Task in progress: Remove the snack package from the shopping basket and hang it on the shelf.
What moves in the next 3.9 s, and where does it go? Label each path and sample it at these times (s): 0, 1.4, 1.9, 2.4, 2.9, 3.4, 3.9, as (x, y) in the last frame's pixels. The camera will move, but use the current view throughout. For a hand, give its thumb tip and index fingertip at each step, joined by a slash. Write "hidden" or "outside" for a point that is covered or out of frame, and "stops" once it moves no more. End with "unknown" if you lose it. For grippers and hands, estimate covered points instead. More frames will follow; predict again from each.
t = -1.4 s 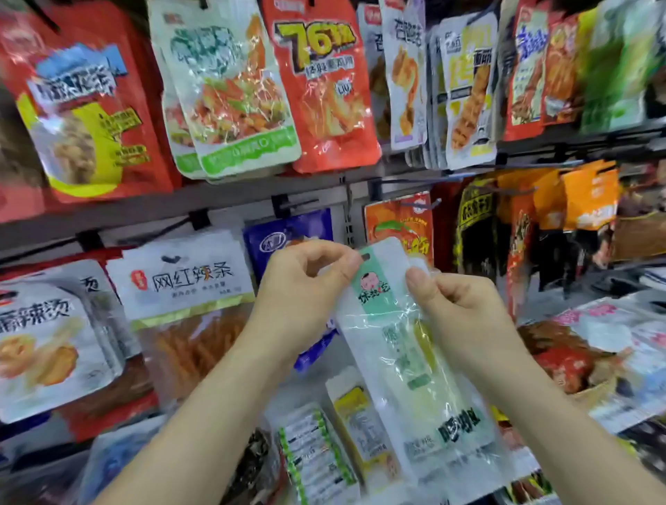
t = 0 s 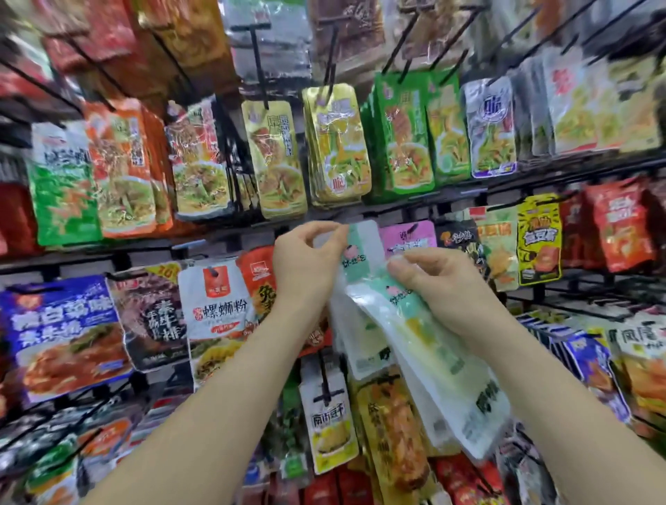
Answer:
white and mint-green snack packet: (427, 346) (400, 324) (355, 346) (300, 375) (314, 349) (346, 309) (348, 304)
white and mint-green snack packet: (411, 364) (405, 324) (409, 335) (395, 298) (381, 314) hidden hidden
left hand: (349, 223)/(347, 228) (334, 247)/(348, 275) (348, 277)/(348, 264) (313, 270)/(326, 290) (317, 247)/(325, 243) (323, 229)/(335, 220) (331, 227)/(345, 218)
right hand: (388, 261)/(381, 265) (387, 238)/(385, 235) (390, 256)/(368, 278) (397, 228)/(413, 263) (366, 235)/(380, 263) (369, 238)/(366, 239) (359, 241)/(370, 222)

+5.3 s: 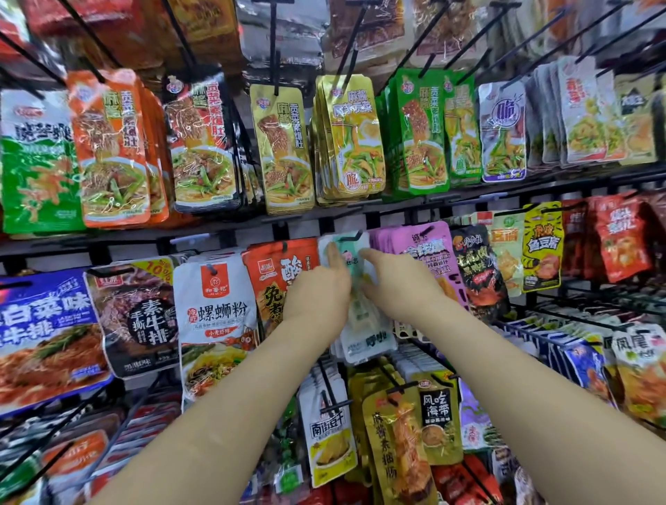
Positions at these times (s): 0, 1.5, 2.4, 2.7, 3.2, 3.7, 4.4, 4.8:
left hand: (328, 289)/(329, 232) outside outside outside outside outside outside outside
right hand: (359, 278)/(359, 255) outside outside outside outside outside outside outside

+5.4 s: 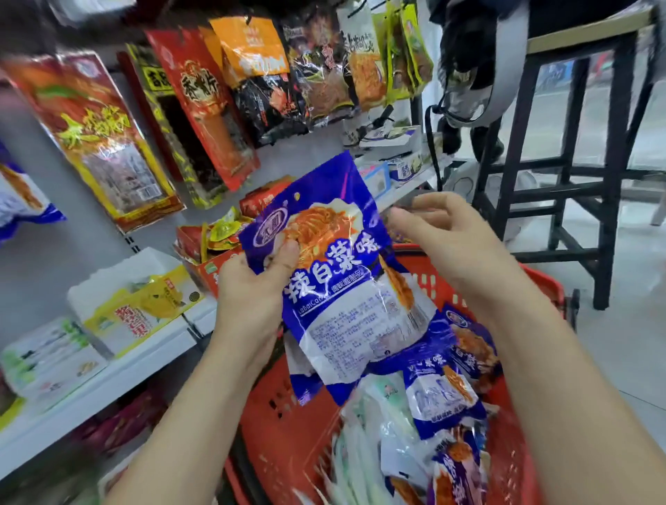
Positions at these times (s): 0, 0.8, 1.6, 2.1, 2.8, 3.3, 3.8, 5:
blue spicy cabbage snack bag: (338, 279) (118, 320) outside outside outside stops
blue spicy cabbage snack bag: (349, 302) (104, 287) outside outside outside outside outside outside
left hand: (296, 239)/(300, 250) (33, 217)/(29, 207) outside outside outside outside outside outside
right hand: (387, 205)/(401, 204) (110, 257)/(132, 259) outside outside outside outside outside outside

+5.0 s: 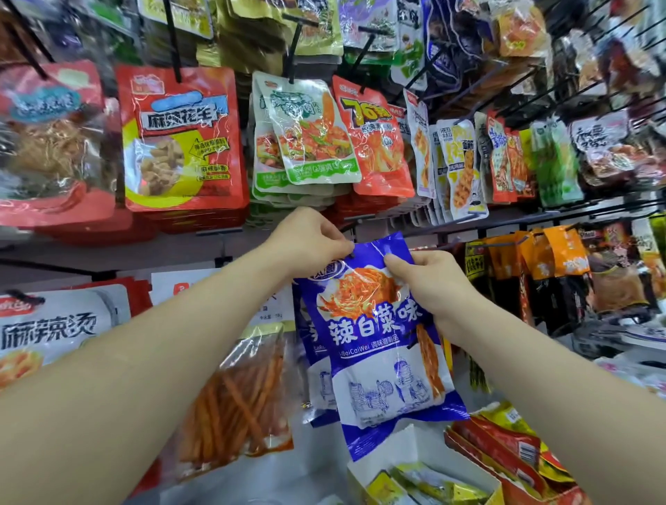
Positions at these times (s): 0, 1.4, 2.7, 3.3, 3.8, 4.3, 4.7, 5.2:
blue spicy cabbage snack bag: (377, 342) (349, 360) hidden hidden hidden hidden hidden hidden
left hand: (356, 242)/(349, 250) (327, 309)/(340, 304) outside outside outside outside outside outside
right hand: (383, 257)/(380, 276) (394, 352)/(388, 311) outside outside outside outside outside outside

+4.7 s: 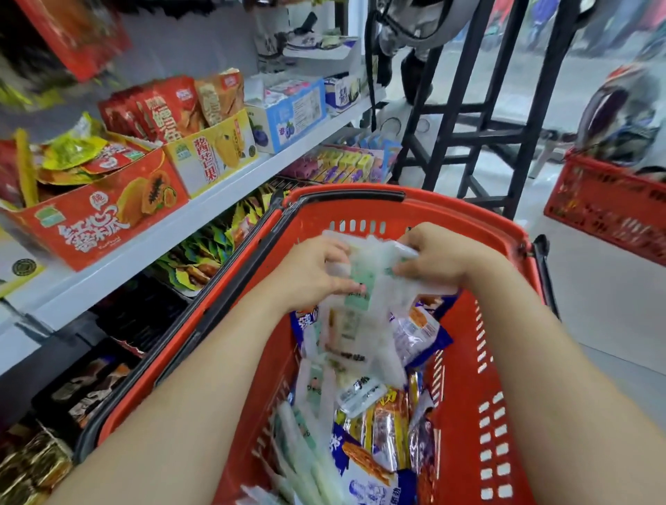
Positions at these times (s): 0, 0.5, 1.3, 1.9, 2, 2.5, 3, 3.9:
white and mint-green snack packet: (352, 312) (348, 276) (413, 310) (370, 165) (362, 141) hidden hidden hidden
white and mint-green snack packet: (406, 276) (425, 241) (438, 194) (358, 118) (355, 86) hidden hidden hidden
stack of white and mint-green snack packets: (401, 286) (430, 248) (429, 218) (363, 140) (360, 108) hidden hidden hidden
left hand: (365, 287)/(355, 281) (355, 237)/(353, 213) (414, 240)/(424, 210) (350, 135)/(350, 110) (343, 99)/(348, 74) unknown
right hand: (395, 269)/(395, 274) (399, 233)/(386, 213) (402, 185)/(396, 112) (346, 167)/(369, 108) (357, 117)/(384, 38) unknown

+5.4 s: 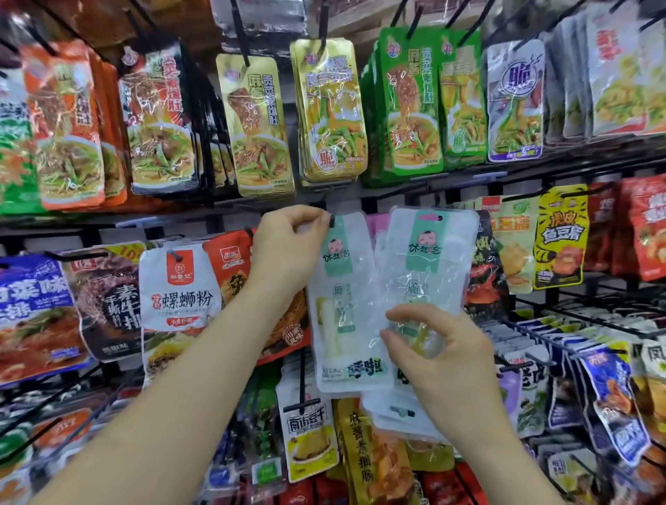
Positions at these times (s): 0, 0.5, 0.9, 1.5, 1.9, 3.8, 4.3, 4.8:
white and mint-green snack packet: (349, 302) (339, 289) (329, 336) hidden hidden hidden hidden hidden
white and mint-green snack packet: (421, 302) (461, 295) (411, 325) (360, 338) (343, 308) hidden hidden (326, 291)
stack of white and mint-green snack packets: (418, 338) (458, 340) (420, 374) (379, 444) (455, 369) (361, 341) (371, 358) (388, 345)
left hand: (324, 212)/(332, 209) (312, 245)/(315, 203) (360, 223)/(356, 229) (310, 232)/(317, 245) (295, 223)/(304, 229) (335, 294)/(361, 292) (343, 299)/(338, 283) (416, 337)/(403, 287)
right hand: (382, 333)/(384, 322) (445, 311)/(472, 257) (401, 372)/(466, 248) (400, 349)/(409, 294) (460, 336)/(446, 319) (391, 338)/(395, 283) (406, 324)/(376, 329) (410, 313)/(381, 308)

